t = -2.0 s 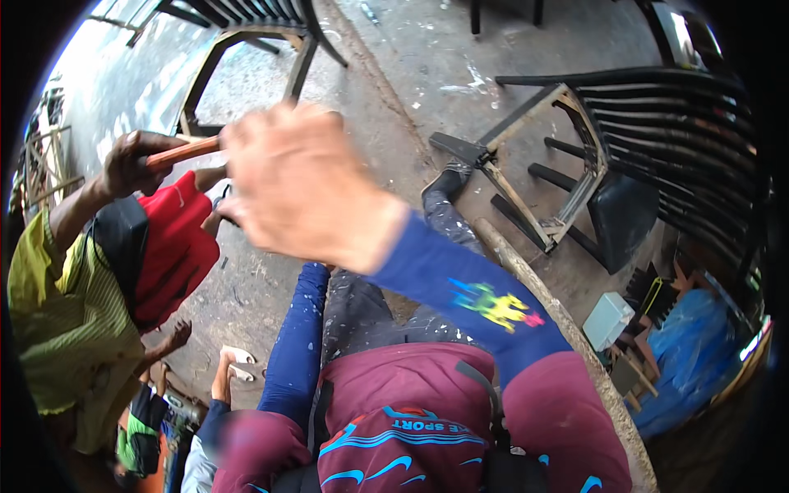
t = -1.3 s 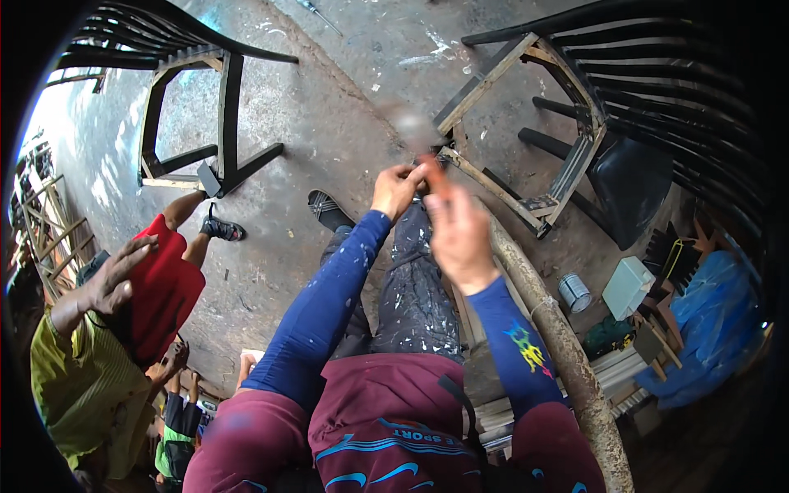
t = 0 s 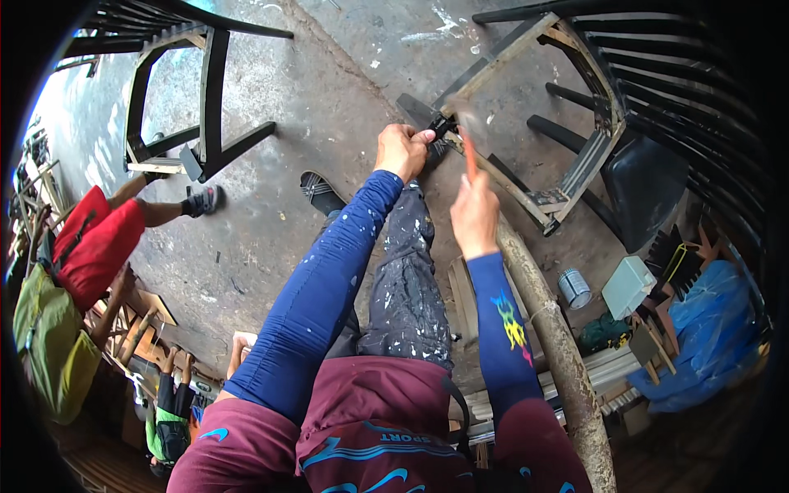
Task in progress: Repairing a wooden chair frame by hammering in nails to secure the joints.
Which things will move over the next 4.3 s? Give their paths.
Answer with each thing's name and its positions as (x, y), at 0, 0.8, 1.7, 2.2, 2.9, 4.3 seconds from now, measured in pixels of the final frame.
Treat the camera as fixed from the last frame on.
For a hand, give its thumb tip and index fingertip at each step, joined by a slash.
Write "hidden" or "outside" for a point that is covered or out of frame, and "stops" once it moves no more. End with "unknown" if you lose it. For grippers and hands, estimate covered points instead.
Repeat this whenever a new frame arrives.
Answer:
claw hammer with orange handle: (469, 148) (473, 189) (589, 195) (548, 160) (541, 158) (548, 165)
black slat-back wooden chair frame: (592, 74) (614, 100) (612, 65) (672, 117) (664, 134) (636, 122)
left hand: (427, 132)/(419, 144) (424, 129)/(417, 143) (412, 95)/(426, 116) (402, 34)/(375, 32) (469, 24)/(434, 17) (478, 27)/(452, 21)
right hand: (467, 177)/(474, 181) (473, 212)/(478, 215) (575, 195)/(577, 198) (541, 178)/(564, 177) (534, 176)/(565, 174) (541, 186)/(565, 181)

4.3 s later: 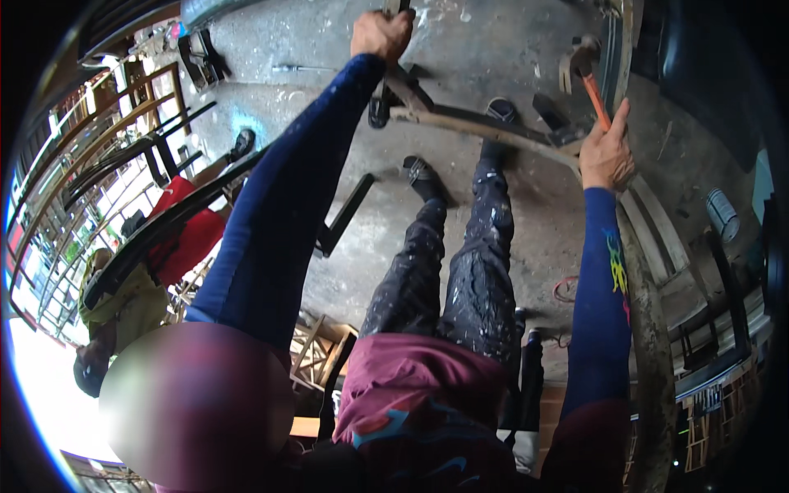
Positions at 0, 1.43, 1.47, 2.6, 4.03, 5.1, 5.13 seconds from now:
claw hammer with orange handle: (593, 96) (407, 122) (408, 118) (447, 163) (594, 106) (606, 100) (607, 99)
black slat-back wooden chair frame: (518, 25) outside outside outside outside stops
left hand: (407, 17)/(392, 27) (430, 23)/(423, 21) (429, 24)/(422, 22) (428, 24)/(423, 21) (395, 23)/(382, 30) (382, 118)/(373, 103) (382, 118)/(373, 104)
right hand: (599, 126)/(623, 104) (429, 159)/(436, 150) (428, 152)/(438, 148) (454, 192)/(468, 191) (602, 117)/(604, 121) (600, 117)/(604, 113) (601, 117)/(603, 114)

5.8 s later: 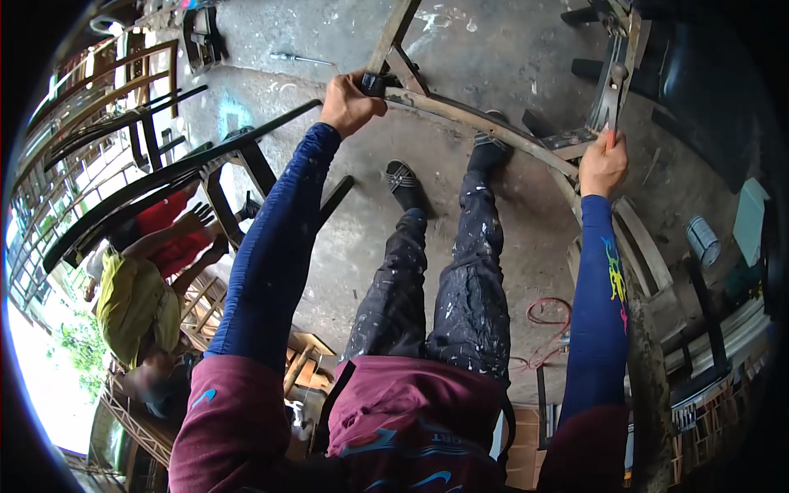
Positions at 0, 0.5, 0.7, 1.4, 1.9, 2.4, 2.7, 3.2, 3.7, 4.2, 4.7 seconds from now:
claw hammer with orange handle: (613, 108) (606, 118) (613, 121) (306, 54) (323, 74) (334, 66) (296, 62) outside (645, 146) (643, 140) (633, 116)
black slat-back wooden chair frame: (530, 18) outside outside outside outside outside outside outside outside (572, 14) (540, 31)
left hand: (382, 111)/(377, 98) (390, 117)/(384, 107) (394, 112)/(393, 91) (421, 90)/(418, 86) (418, 85)/(418, 84) (423, 87)/(418, 86) (415, 89)/(413, 86) (397, 125)/(387, 117) (406, 75)/(410, 85) (396, 95)/(406, 102) (393, 54)/(398, 84)
right hand: (604, 132)/(604, 135) (601, 137)/(602, 137) (606, 141)/(611, 144) (324, 27)/(308, 34) (321, 32)/(312, 51) (335, 28)/(326, 43) (303, 28)/(299, 46) (557, 4)/(567, 9) (620, 142)/(628, 142) (614, 133)/(615, 138) (621, 124)/(624, 130)

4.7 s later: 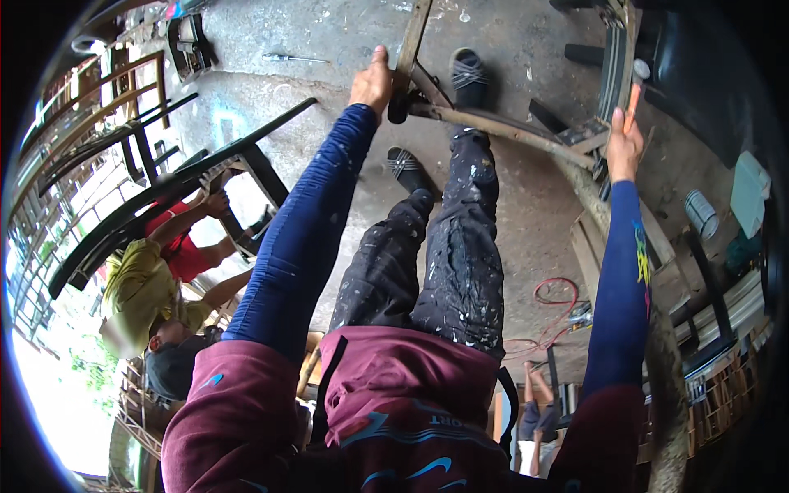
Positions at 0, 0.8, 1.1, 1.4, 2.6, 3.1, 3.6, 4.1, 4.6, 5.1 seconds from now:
claw hammer with orange handle: (632, 104) (615, 106) (610, 106) (615, 113) (620, 112) (694, 90) (707, 81) hidden hidden hidden
black slat-back wooden chair frame: (536, 18) (518, 29) outside outside outside outside outside outside stops
left hand: (384, 49)/(392, 77) (362, 58)/(370, 81) (369, 62)/(374, 82) (368, 69)/(369, 91) (367, 66)/(368, 86) (379, 77)/(384, 95) (366, 69)/(370, 91) (359, 70)/(366, 88) (342, 84)/(333, 69) (426, 219)/(405, 174)
right hand: (621, 112)/(623, 116) (607, 118)/(616, 111) (603, 121)/(611, 117) (598, 124)/(604, 124) (601, 116)/(599, 121) (664, 86)/(693, 99) (687, 75)/(719, 81) unknown

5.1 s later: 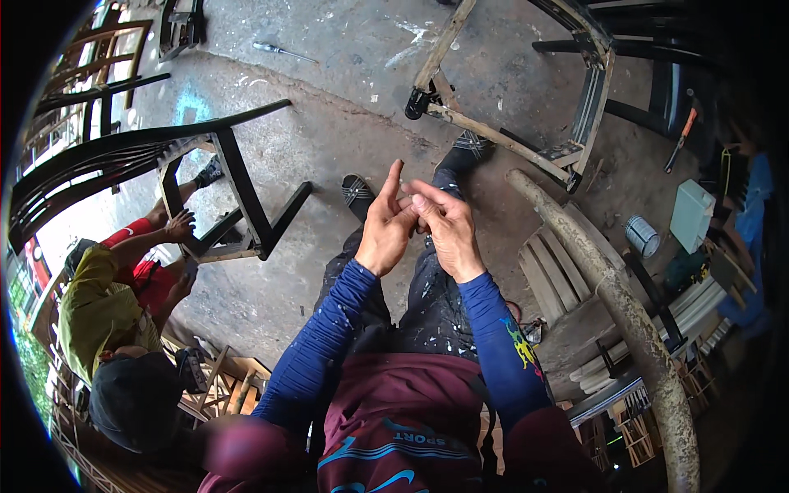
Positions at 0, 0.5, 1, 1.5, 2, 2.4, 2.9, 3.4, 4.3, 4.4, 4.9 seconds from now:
black slat-back wooden chair frame: (561, 18) (561, 18) (584, 30) (576, 2) outside outside outside (579, 17) (579, 21) (575, 19) outside
left hand: (421, 203)/(400, 163) (399, 101)/(391, 95) (420, 53)/(408, 69) (419, 52)/(410, 71) (418, 54)/(411, 63) (421, 52)/(413, 60) (416, 56)/(408, 62) (411, 56)/(400, 68) (406, 54)/(395, 75) (402, 55)/(391, 75) (416, 50)/(403, 62)
right hand: (415, 196)/(407, 193) (500, 124)/(492, 124) (452, 97)/(451, 101) (439, 96)/(443, 107) (439, 99)/(439, 113) (440, 92)/(443, 111) (436, 98)/(445, 105) (447, 99)/(432, 92) (414, 80)/(417, 88) (412, 81)/(415, 89) (493, 105)/(489, 102)

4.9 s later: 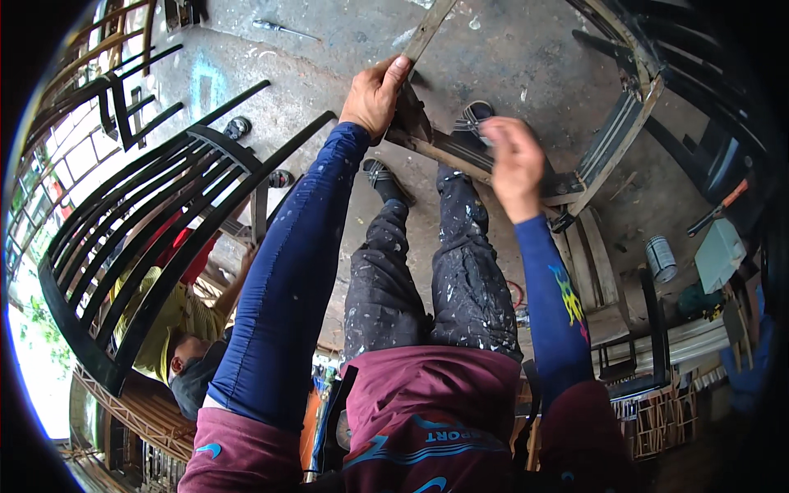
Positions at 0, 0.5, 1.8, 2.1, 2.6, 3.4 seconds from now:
black slat-back wooden chair frame: (592, 25) (577, 24) (417, 101) (434, 165) (504, 240) (514, 293)
left hand: (405, 58)/(399, 61) (414, 69)/(395, 73) (321, 189)/(324, 194) (340, 226)/(340, 225) (413, 276)/(408, 272) (494, 293)/(480, 273)
right hand: (492, 128)/(489, 122) (638, 118)/(604, 104) (472, 166)/(458, 173) (471, 222)/(460, 221) (515, 288)/(504, 282) (553, 318)/(555, 310)

